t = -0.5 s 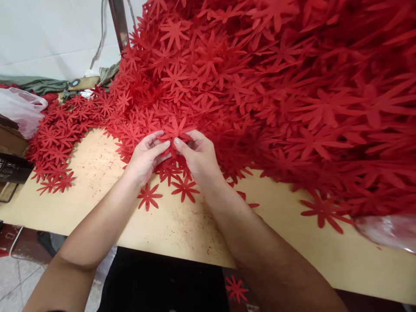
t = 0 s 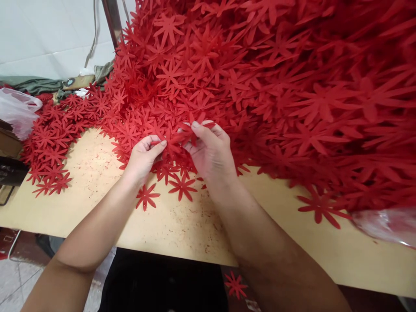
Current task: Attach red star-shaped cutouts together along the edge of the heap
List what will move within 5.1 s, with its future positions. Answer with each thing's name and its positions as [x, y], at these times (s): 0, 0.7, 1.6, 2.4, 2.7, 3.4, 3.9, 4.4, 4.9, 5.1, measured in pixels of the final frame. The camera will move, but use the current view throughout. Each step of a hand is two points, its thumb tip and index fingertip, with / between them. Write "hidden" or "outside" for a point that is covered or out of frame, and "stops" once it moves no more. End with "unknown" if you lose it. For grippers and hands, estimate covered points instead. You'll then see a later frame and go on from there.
bunch of red star-shaped cutouts: [177, 137] [163, 136] [167, 141] [189, 132] [168, 134] [181, 135] [167, 140] [178, 136] [169, 142] [169, 143]
left hand: [168, 143]/[162, 144] [162, 137]/[154, 139] [169, 140]/[154, 135] [158, 133]/[149, 138] [160, 132]/[150, 138] [170, 137]/[158, 145] [169, 135]/[160, 142] [173, 138]/[163, 148] [167, 149]/[165, 135] [169, 147]/[166, 135]
right hand: [190, 124]/[200, 129] [168, 134]/[175, 136] [174, 129]/[178, 133] [192, 122]/[197, 128] [174, 133]/[190, 115] [189, 124]/[193, 126] [164, 144]/[172, 144] [179, 129]/[186, 120] [171, 141]/[174, 140] [172, 138]/[177, 138]

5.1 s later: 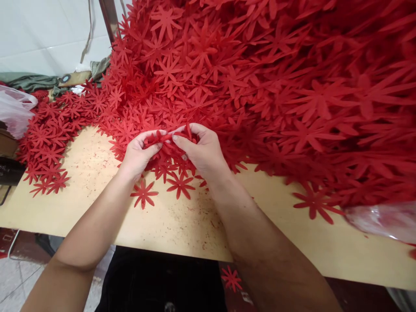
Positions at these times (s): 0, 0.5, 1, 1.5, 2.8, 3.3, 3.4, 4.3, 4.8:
bunch of red star-shaped cutouts: [166, 141] [164, 142] [170, 141] [167, 144] [169, 141] [169, 139] [170, 139] [169, 136] [176, 133]
left hand: [166, 145]/[163, 134] [169, 136]/[162, 144] [172, 143]/[168, 138] [170, 137]/[164, 152] [172, 143]/[171, 138] [172, 143]/[166, 138] [173, 144]/[167, 138] [166, 138]/[163, 134] [161, 134]/[156, 137]
right hand: [170, 136]/[174, 136] [159, 144]/[165, 141] [170, 130]/[174, 134] [161, 143]/[168, 140] [165, 138]/[175, 135] [166, 137]/[177, 134] [167, 135]/[176, 135] [169, 132]/[174, 128] [184, 124]/[190, 134]

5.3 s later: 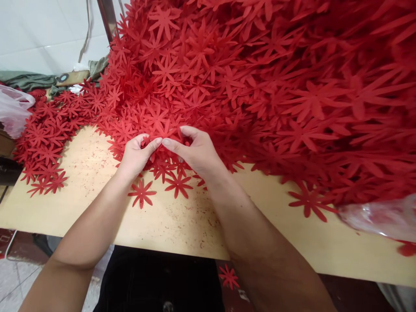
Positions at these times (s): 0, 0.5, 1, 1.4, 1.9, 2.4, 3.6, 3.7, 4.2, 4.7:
bunch of red star-shaped cutouts: [163, 137] [175, 134] [180, 132] [186, 128] [176, 129] [170, 134] [168, 129] [171, 127] [164, 136] [165, 140]
left hand: [166, 136]/[155, 147] [162, 140]/[158, 141] [168, 137]/[162, 141] [166, 138]/[156, 144] [163, 136]/[160, 142] [164, 135]/[163, 136] [143, 126]/[140, 126] [136, 125]/[130, 121] [146, 137]/[154, 132] [168, 146]/[169, 128]
right hand: [157, 143]/[167, 142] [183, 126]/[187, 134] [184, 125]/[189, 134] [189, 120]/[193, 127] [172, 130]/[181, 127] [167, 134]/[174, 135] [169, 133]/[176, 135] [171, 131]/[179, 136] [173, 124]/[171, 141] [166, 145]/[161, 137]

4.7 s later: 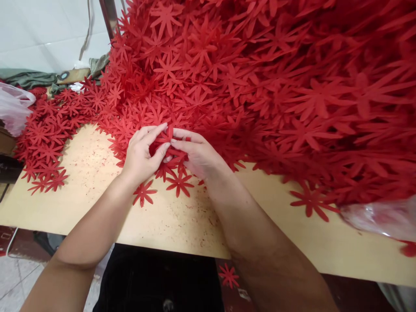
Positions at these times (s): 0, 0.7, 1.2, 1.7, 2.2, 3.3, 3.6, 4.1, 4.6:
bunch of red star-shaped cutouts: [165, 139] [157, 133] [163, 135] [163, 140] [165, 137] [169, 133] [166, 137] [161, 143] [173, 131]
left hand: [168, 145]/[170, 127] [156, 134]/[159, 138] [166, 140]/[160, 152] [167, 136]/[160, 139] [145, 137]/[144, 133] [157, 133]/[145, 138] [160, 134]/[152, 136] [162, 130]/[151, 145] [147, 126]/[141, 119]
right hand: [166, 143]/[161, 135] [171, 121]/[162, 133] [158, 137]/[167, 142] [159, 134]/[163, 145] [164, 130]/[177, 147] [173, 128]/[180, 130] [162, 137]/[165, 130] [158, 142]/[164, 141] [171, 128]/[185, 132]

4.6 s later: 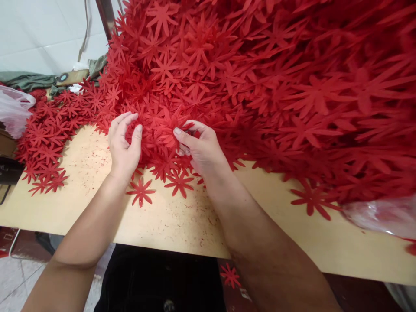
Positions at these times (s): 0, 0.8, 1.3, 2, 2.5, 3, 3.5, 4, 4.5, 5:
bunch of red star-shaped cutouts: [170, 130] [162, 134] [159, 142] [170, 131] [160, 132] [160, 137] [163, 139] [160, 131] [179, 116] [172, 137]
left hand: [144, 126]/[139, 119] [157, 132]/[147, 126] [159, 129]/[154, 136] [140, 126]/[133, 115] [140, 122]/[135, 128] [164, 132]/[146, 146] [161, 130]/[148, 143] [164, 134]/[152, 142] [140, 122]/[134, 128] [170, 150]/[172, 132]
right hand: [168, 128]/[183, 131] [162, 131]/[175, 134] [153, 142]/[158, 136] [171, 126]/[181, 130] [163, 130]/[175, 137] [152, 143]/[165, 142] [170, 123]/[178, 132] [158, 135]/[165, 135] [183, 108]/[186, 129] [187, 105]/[169, 127]

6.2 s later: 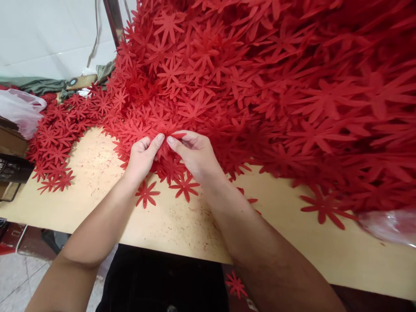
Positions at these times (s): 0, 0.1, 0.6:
bunch of red star-shaped cutouts: [165, 142] [167, 138] [178, 134]
left hand: [168, 133]/[156, 152] [169, 134]/[158, 152] [172, 140]/[165, 143]
right hand: [164, 138]/[167, 138] [167, 133]/[169, 137] [188, 120]/[192, 129]

